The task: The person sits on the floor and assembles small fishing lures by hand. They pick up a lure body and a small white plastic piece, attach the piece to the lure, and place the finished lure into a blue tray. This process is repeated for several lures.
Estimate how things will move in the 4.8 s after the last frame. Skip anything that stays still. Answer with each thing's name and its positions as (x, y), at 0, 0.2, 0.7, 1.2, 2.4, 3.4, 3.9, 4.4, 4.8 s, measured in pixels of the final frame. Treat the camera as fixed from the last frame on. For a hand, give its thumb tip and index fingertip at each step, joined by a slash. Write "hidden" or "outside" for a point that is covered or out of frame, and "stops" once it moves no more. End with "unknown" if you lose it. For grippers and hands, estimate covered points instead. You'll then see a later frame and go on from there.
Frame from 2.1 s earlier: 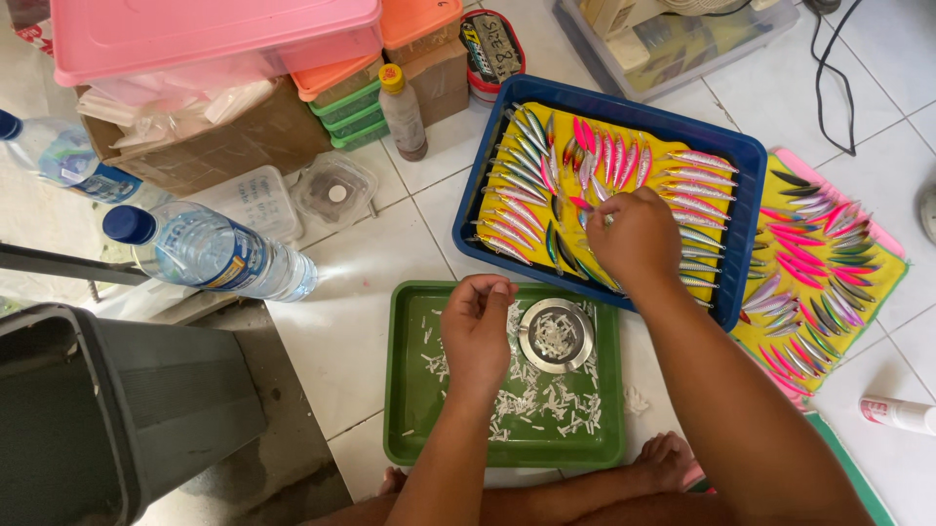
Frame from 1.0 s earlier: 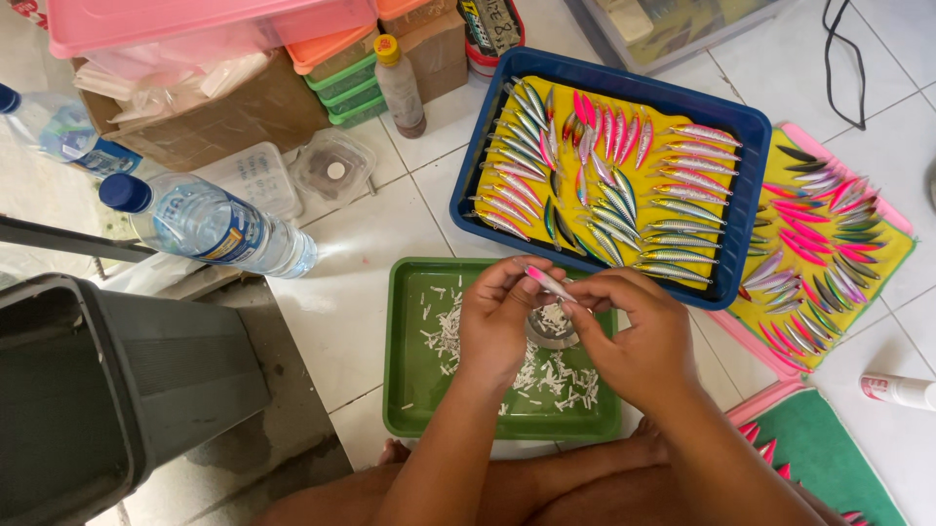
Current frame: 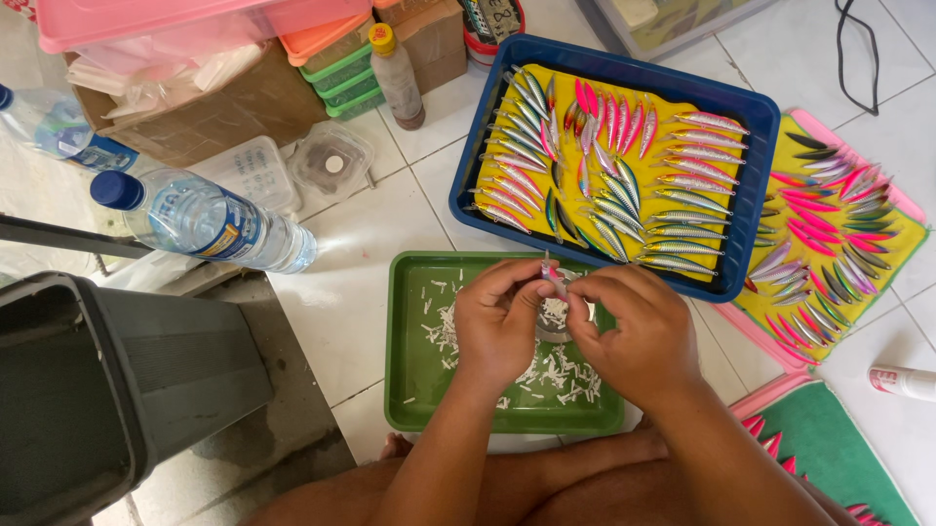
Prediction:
pink and silver fishing lure: (556, 279) (555, 279) (558, 281) (560, 284) (559, 282) (529, 284) (520, 301) (515, 290) (529, 287)
left hand: (551, 279)/(552, 264) (546, 278)/(547, 261) (553, 280)/(559, 267) (558, 279)/(563, 270) (556, 279)/(561, 270) (549, 289)/(560, 275) (569, 305)/(571, 303) (550, 300)/(557, 262) (523, 281)/(543, 250)
right hand: (577, 290)/(570, 291) (576, 289)/(571, 286) (564, 294)/(572, 283) (567, 294)/(573, 287) (569, 296)/(574, 293) (581, 306)/(594, 293) (569, 327)/(574, 297) (560, 302)/(567, 292) (570, 298)/(577, 292)

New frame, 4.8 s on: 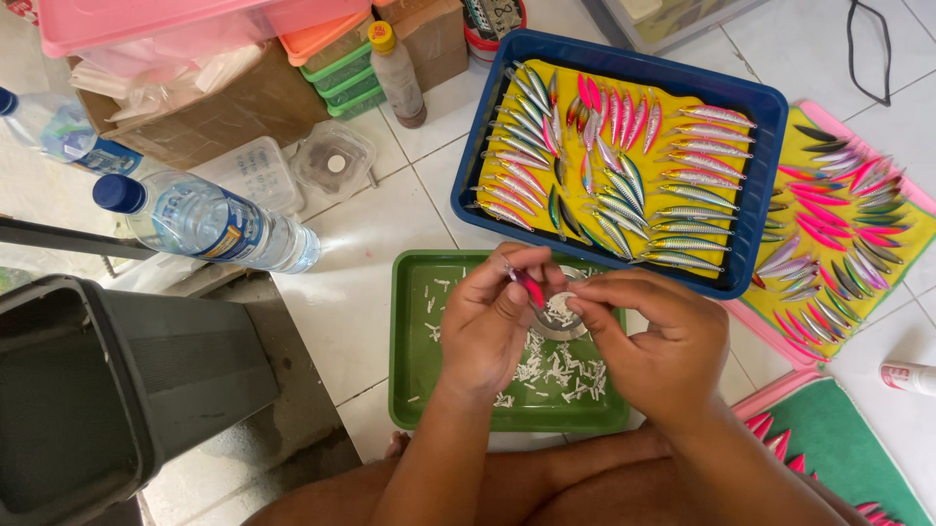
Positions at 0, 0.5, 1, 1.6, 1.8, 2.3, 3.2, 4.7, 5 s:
pink and silver fishing lure: (529, 286) (546, 285) (549, 283) (551, 279) (552, 276) (551, 276) (544, 275) (542, 290) (546, 297)
left hand: (523, 281)/(543, 248) (550, 293)/(549, 273) (559, 289)/(557, 267) (558, 285)/(555, 260) (554, 283)/(555, 256) (551, 284)/(553, 257) (548, 281)/(542, 258) (533, 273)/(543, 252) (542, 281)/(558, 265)
right hand: (570, 297)/(577, 292) (573, 286)/(570, 288) (575, 283)/(572, 284) (577, 282)/(571, 283) (578, 280)/(572, 281) (578, 280)/(572, 281) (569, 281)/(562, 277) (560, 288)/(558, 283) (553, 299)/(554, 294)

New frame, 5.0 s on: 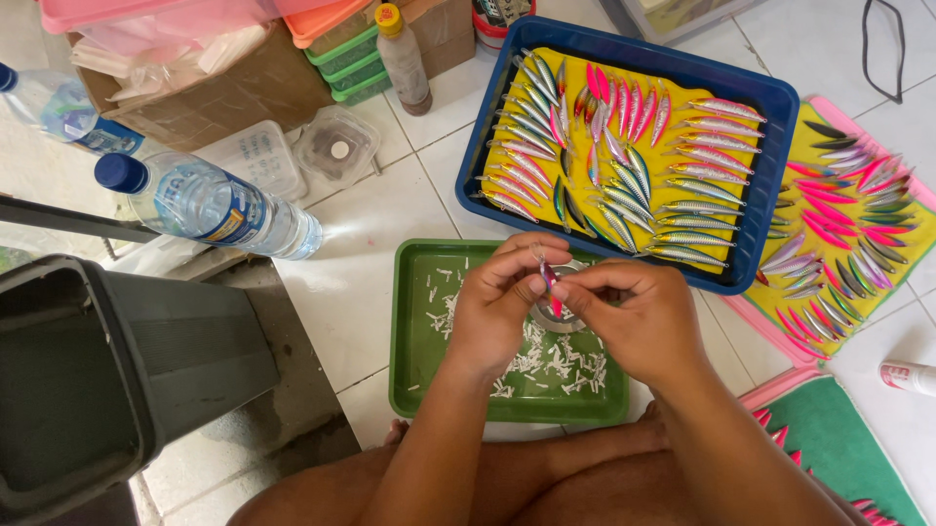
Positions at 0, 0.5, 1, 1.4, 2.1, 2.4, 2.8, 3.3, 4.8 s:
pink and silver fishing lure: (551, 288) (545, 295) (540, 298) (541, 285) (618, 249) (611, 169) (584, 139) (584, 153) (584, 153)
pink and silver fishing lure: (594, 167) (594, 167) (594, 167) (594, 167) (594, 167) (594, 167) (594, 167) (595, 161) (573, 283)
left hand: (548, 272)/(564, 256) (539, 276)/(554, 277) (538, 279)/(550, 279) (541, 275)/(549, 263) (487, 268)/(504, 237) (496, 262)/(508, 238) (499, 256)/(505, 234) (508, 255)/(512, 236) (574, 284)/(572, 263)
right hand: (559, 289)/(559, 285) (553, 293)/(550, 302) (548, 303)/(545, 302) (547, 298)/(547, 282) (630, 263)/(630, 235) (619, 175)/(616, 148) (590, 145)/(587, 129) (597, 176)/(608, 162) (593, 283)/(584, 284)

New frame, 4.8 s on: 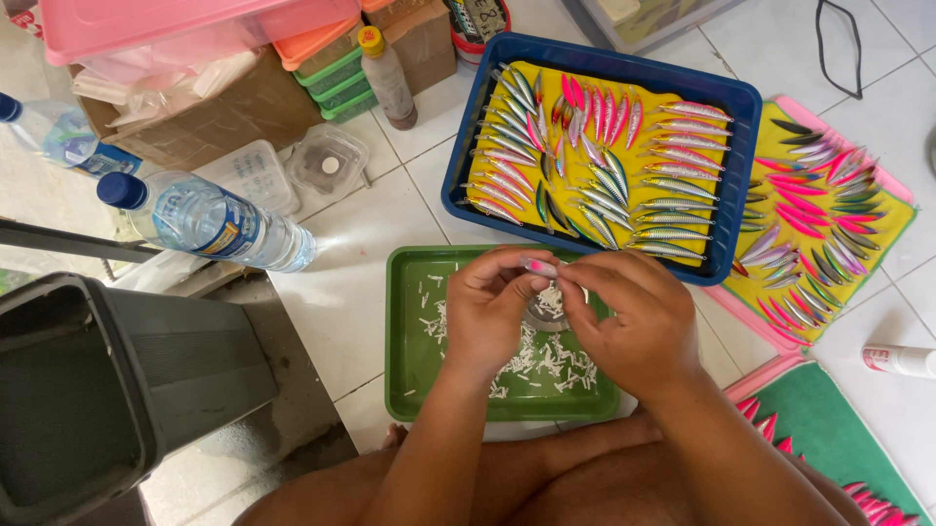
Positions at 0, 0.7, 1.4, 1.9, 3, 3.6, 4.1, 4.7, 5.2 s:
pink and silver fishing lure: (543, 269) (547, 267) (550, 270) (550, 273) (563, 284) (562, 278) (554, 277) (521, 276) (524, 299)
left hand: (553, 276)/(549, 256) (553, 275)/(546, 256) (550, 274)/(548, 258) (554, 277)/(553, 260) (565, 285)/(566, 269) (568, 287)/(564, 267) (552, 286)/(552, 265) (544, 287)/(547, 283) (579, 314)/(577, 308)
right hand: (568, 273)/(559, 274) (570, 273)/(565, 269) (565, 278)/(565, 269) (566, 273)/(561, 271) (577, 288)/(574, 288) (572, 287)/(571, 289) (577, 306)/(588, 302) (575, 314)/(597, 299) (570, 321)/(575, 294)

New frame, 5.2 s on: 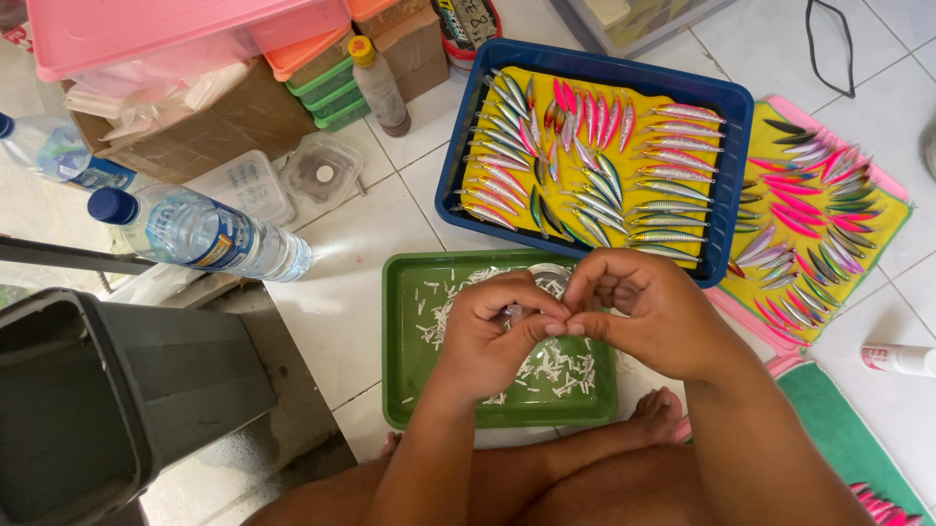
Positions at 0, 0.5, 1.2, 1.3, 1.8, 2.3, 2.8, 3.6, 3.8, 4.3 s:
pink and silver fishing lure: (512, 311) (486, 309) (520, 283) (523, 286) (527, 284) (529, 281) (529, 279) (527, 281) (522, 278) (518, 276)
left hand: (571, 322)/(568, 317) (543, 306)/(543, 295) (515, 282)/(530, 244) (520, 291)/(527, 257) (543, 296)/(532, 265) (541, 289)/(536, 263) (536, 284)/(536, 260) (531, 284)/(527, 260) stops
right hand: (563, 329)/(568, 301) (550, 305)/(543, 298) (569, 274)/(569, 270) (563, 279)/(562, 275) (552, 285)/(545, 287) (557, 285)/(545, 283) (559, 282)/(546, 283) (548, 285)/(542, 283) (545, 284)/(537, 289) (538, 284)/(533, 286)

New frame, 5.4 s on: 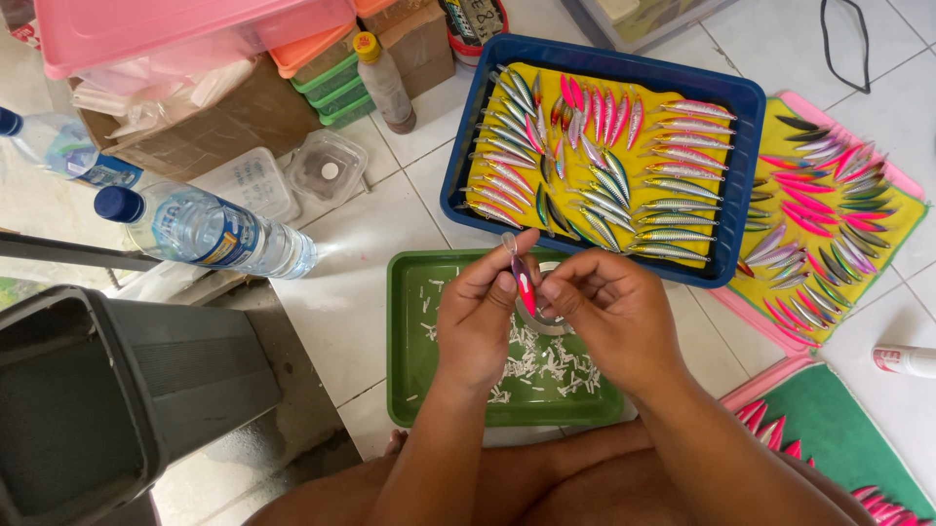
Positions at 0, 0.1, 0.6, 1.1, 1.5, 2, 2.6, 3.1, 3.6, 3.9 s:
pink and silver fishing lure: (524, 285) (526, 286) (536, 291) (539, 294) (537, 294) (540, 286) (549, 265) (500, 241) (498, 245) (513, 246)
left hand: (510, 269)/(527, 234) (515, 272)/(534, 234) (526, 277)/(546, 245) (528, 280)/(551, 250) (528, 278)/(549, 250) (532, 271)/(547, 242) (536, 273)/(532, 251) (495, 251)/(496, 231) (516, 254)/(502, 240) (529, 266)/(516, 245)
right hand: (544, 285)/(548, 283) (549, 281)/(554, 276) (542, 289)/(558, 275) (545, 290)/(561, 283) (544, 289)/(557, 286) (551, 278)/(562, 278) (548, 274)/(556, 254) (524, 293)/(532, 260) (522, 295)/(535, 249) (520, 293)/(523, 286)

